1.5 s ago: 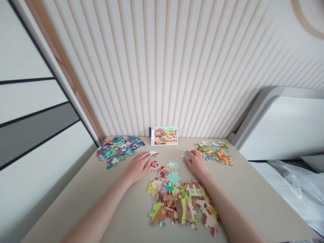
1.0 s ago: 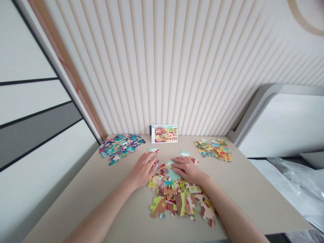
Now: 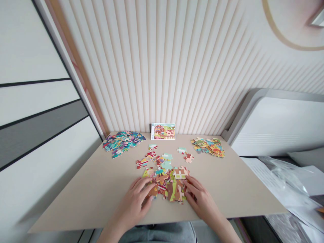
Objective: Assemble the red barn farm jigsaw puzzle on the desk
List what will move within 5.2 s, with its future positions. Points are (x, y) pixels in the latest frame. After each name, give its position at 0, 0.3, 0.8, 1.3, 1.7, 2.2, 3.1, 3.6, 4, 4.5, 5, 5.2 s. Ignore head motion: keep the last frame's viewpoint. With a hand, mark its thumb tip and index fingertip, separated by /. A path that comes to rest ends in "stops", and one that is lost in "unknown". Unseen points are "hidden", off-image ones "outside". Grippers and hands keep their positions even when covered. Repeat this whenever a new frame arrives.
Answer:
white fence puzzle piece: (180, 174) (180, 174) (180, 174) (180, 174) (175, 177) (192, 183) (194, 195) (195, 192) (196, 194) (200, 195) stops
white fence corner puzzle piece: hidden (188, 185) (189, 186) (202, 187) hidden hidden (200, 184) (210, 189) hidden hidden hidden (209, 187)
brown spotted cow puzzle piece: (188, 157) (188, 157) (188, 157) (188, 157) (188, 157) (188, 157) (188, 157) (188, 157) (188, 157) (188, 157) (189, 164) (189, 164)
left hand: (150, 195)/(158, 185) (148, 193)/(156, 183) (149, 192)/(156, 183) (149, 192)/(156, 183) (148, 192)/(156, 183) (149, 192)/(155, 183) (149, 193)/(156, 183) (149, 193)/(156, 184) (149, 193)/(156, 183) (150, 194)/(157, 185) (152, 176)/(155, 166) (154, 162)/(156, 153)
right hand: (188, 193)/(182, 182) (199, 175)/(195, 169) (186, 192)/(188, 180) (197, 187)/(195, 176) (179, 179)/(178, 167) (197, 186)/(197, 172) (205, 193)/(198, 189) (210, 194)/(205, 186) (200, 202)/(194, 191) (197, 170)/(193, 163) (192, 170)/(187, 166) (187, 165)/(184, 158)

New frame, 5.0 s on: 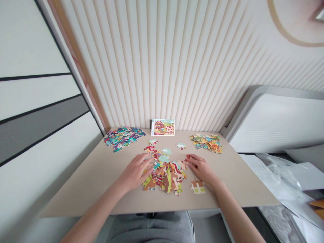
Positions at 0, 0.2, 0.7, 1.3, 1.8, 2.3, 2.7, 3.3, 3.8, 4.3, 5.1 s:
left hand: (152, 169)/(155, 160) (154, 156)/(156, 148) (155, 149)/(158, 143) (154, 174)/(160, 161) (144, 172)/(149, 162) (154, 172)/(159, 162) (142, 179)/(147, 160) (145, 183)/(149, 164) (137, 186)/(146, 174) (137, 189)/(143, 179) (156, 179)/(157, 168)
right hand: (190, 165)/(186, 161) (186, 160)/(183, 154) (181, 153)/(178, 147) (155, 176)/(158, 161) (152, 164)/(153, 155) (170, 164)/(165, 160) (187, 169)/(183, 160) (168, 192)/(162, 174) (174, 184)/(166, 172) (175, 181)/(170, 169) (166, 187)/(163, 170)

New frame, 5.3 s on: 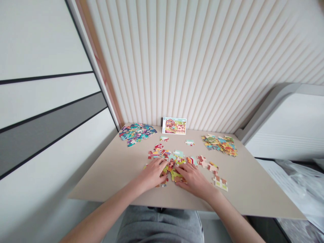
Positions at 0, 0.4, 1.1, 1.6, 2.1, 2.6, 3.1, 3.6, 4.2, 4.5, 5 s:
stack of colorful farm puzzle pieces: (167, 165) (160, 164) (127, 159) stops
red barn window puzzle pieces: hidden hidden hidden (164, 158) (161, 159) (143, 157) (141, 160) stops
left hand: (166, 175)/(171, 164) (157, 170)/(163, 159) (127, 162)/(130, 153) (151, 174)/(155, 164) (147, 169)/(153, 162) (130, 156)/(131, 149) (155, 188)/(161, 171) (156, 190)/(164, 178) (167, 181)/(168, 163) (168, 180)/(170, 170) (170, 185)/(173, 171)
right hand: (177, 182)/(173, 169) (183, 179)/(177, 166) (143, 177)/(143, 161) (161, 165)/(164, 155) (160, 167)/(158, 154) (142, 163)/(142, 152) (181, 167)/(179, 160) (181, 171)/(175, 162) (178, 188)/(174, 179) (181, 191)/(177, 180) (181, 196)/(176, 186)

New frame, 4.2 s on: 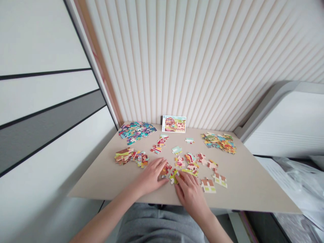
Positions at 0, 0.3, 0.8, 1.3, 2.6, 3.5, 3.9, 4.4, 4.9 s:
bunch of red barn and grass puzzle pieces: (171, 174) (173, 176) (175, 177) (175, 179) (174, 173) (161, 171) stops
cow and grass puzzle pieces: hidden hidden hidden hidden hidden hidden (178, 173) (176, 178) (172, 181)
left hand: (167, 179)/(168, 161) (168, 178)/(170, 167) (170, 182)/(173, 168) (167, 180)/(173, 170) (161, 179)/(172, 170) (158, 177)/(161, 168) stops
right hand: (179, 185)/(174, 176) (181, 188)/(177, 177) (181, 192)/(176, 183) (184, 186)/(184, 173) (180, 173)/(179, 164) (187, 165)/(187, 158) (183, 172)/(180, 167) (179, 180)/(180, 170) (178, 182)/(179, 170)

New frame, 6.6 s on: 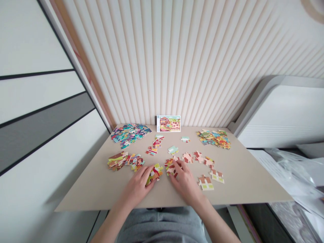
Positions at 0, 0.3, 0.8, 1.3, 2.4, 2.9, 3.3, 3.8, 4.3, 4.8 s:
pink pig puzzle piece: hidden hidden hidden hidden hidden hidden hidden hidden (121, 159) (125, 145)
stack of colorful farm puzzle pieces: (117, 161) (117, 161) (117, 161) (117, 161) (117, 161) (118, 158) (112, 156) (111, 159) (105, 161) (111, 161)
brown and green puzzle piece: hidden hidden (149, 181) (134, 187) (120, 181) hidden hidden hidden hidden hidden
bunch of red barn and grass puzzle pieces: (155, 173) (157, 176) (157, 178) (159, 175) (153, 180) (118, 176) stops
left hand: (154, 178)/(156, 165) (155, 181)/(159, 169) (154, 187)/(155, 166) (138, 192)/(137, 172) (125, 185)/(126, 168) (118, 163)/(119, 152) (112, 160)/(112, 151) (114, 163)/(114, 153) (106, 165)/(105, 154) (111, 165)/(113, 154)
right hand: (173, 174)/(171, 161) (173, 168)/(172, 157) (169, 175)/(166, 165) (165, 180)/(164, 167) (155, 186)/(149, 170) (117, 183)/(118, 173) (127, 172)/(123, 167) (129, 161)/(126, 157) (125, 162)/(120, 152) (123, 150)/(128, 142)

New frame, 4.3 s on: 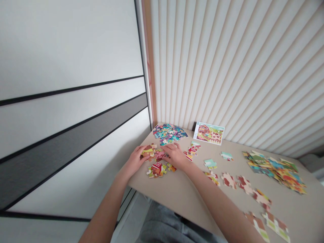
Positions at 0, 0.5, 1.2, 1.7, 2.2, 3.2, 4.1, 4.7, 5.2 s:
pink pig puzzle piece: (160, 155) (167, 144) (206, 182) (200, 184) (200, 187) (197, 184) (197, 187) (195, 186) hidden
stack of colorful farm puzzle pieces: (148, 151) (154, 154) (156, 156) stops
left hand: (148, 155)/(149, 146) (152, 157)/(154, 147) (173, 175)/(178, 164) (192, 191)/(194, 175) (192, 193)/(194, 184) (193, 197)/(193, 181) (192, 194)/(192, 181) (190, 193)/(191, 177) (157, 157)/(158, 147)
right hand: (162, 158)/(160, 148) (166, 148)/(169, 141) (210, 181)/(207, 185) (204, 187)/(202, 188) (207, 185)/(202, 181) (206, 187)/(201, 178) (208, 187)/(203, 178) (204, 186)/(201, 179) (184, 174)/(179, 168)

